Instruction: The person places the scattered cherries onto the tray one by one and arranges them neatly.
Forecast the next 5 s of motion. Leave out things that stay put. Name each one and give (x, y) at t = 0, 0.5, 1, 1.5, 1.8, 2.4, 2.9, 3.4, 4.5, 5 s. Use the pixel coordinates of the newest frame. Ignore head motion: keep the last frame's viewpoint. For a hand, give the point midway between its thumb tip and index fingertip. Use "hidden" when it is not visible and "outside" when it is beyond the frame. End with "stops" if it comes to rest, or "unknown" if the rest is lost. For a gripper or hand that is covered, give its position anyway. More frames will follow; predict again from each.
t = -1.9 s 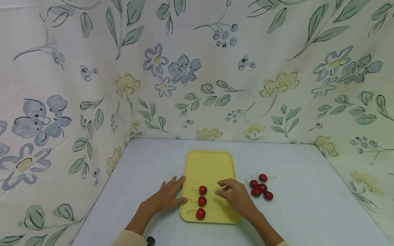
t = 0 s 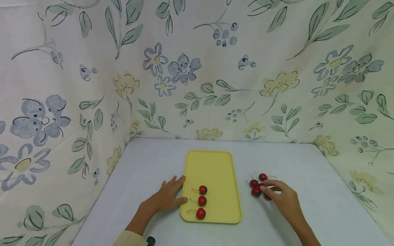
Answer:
red cherry: (267, 197) (267, 197) (267, 197) (266, 198) (267, 198) (268, 195) (271, 191) (272, 189) (255, 180) (245, 177)
right hand: (262, 186) (265, 187) (267, 191) (266, 195) (265, 195) (268, 196) (269, 192) (267, 188) (254, 180) (243, 178)

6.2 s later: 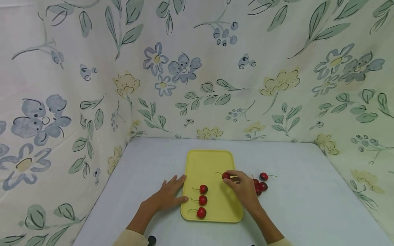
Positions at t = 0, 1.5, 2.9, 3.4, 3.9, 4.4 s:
red cherry: (226, 176) (208, 179) (204, 180) stops
right hand: (225, 177) (206, 181) (203, 180) (206, 180) (214, 179) (227, 178)

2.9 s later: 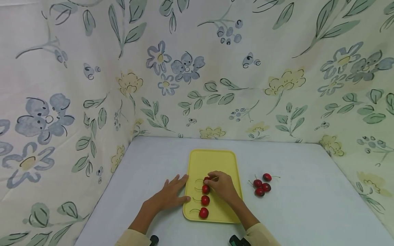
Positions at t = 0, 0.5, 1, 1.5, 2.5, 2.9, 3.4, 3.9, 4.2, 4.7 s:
red cherry: (266, 187) (266, 187) (266, 187) (266, 187) (266, 187) (266, 187) (266, 187) (265, 187) (268, 185) (271, 180)
right hand: (206, 180) (208, 180) (217, 179) (229, 178) (256, 179) (264, 181) (267, 186) (267, 188) (269, 186) (271, 182)

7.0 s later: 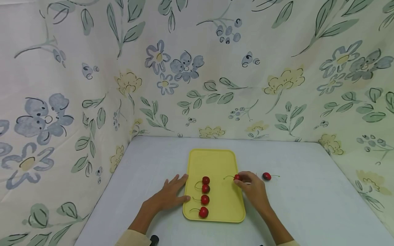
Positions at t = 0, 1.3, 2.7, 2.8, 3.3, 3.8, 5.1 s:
red cherry: (238, 178) (227, 179) stops
right hand: (236, 179) (226, 180) (234, 179) (236, 180) (245, 181) (252, 182) (259, 193)

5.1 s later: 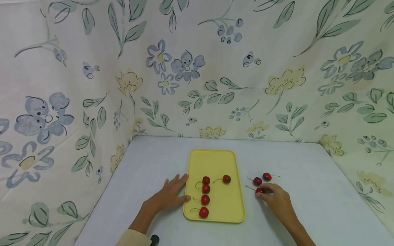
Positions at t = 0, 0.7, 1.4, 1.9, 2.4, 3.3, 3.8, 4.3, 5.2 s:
red cherry: (259, 191) (260, 192) (257, 190) (253, 188) (245, 186) (233, 186) (230, 187) stops
right hand: (259, 193) (259, 194) (257, 192) (252, 189) (245, 188) (232, 188) (228, 189) stops

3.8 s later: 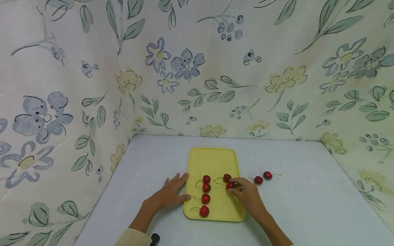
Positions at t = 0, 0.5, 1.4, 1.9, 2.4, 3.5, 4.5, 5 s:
right hand: (229, 188) (227, 189) (229, 188) (235, 187) (244, 182) (256, 179) stops

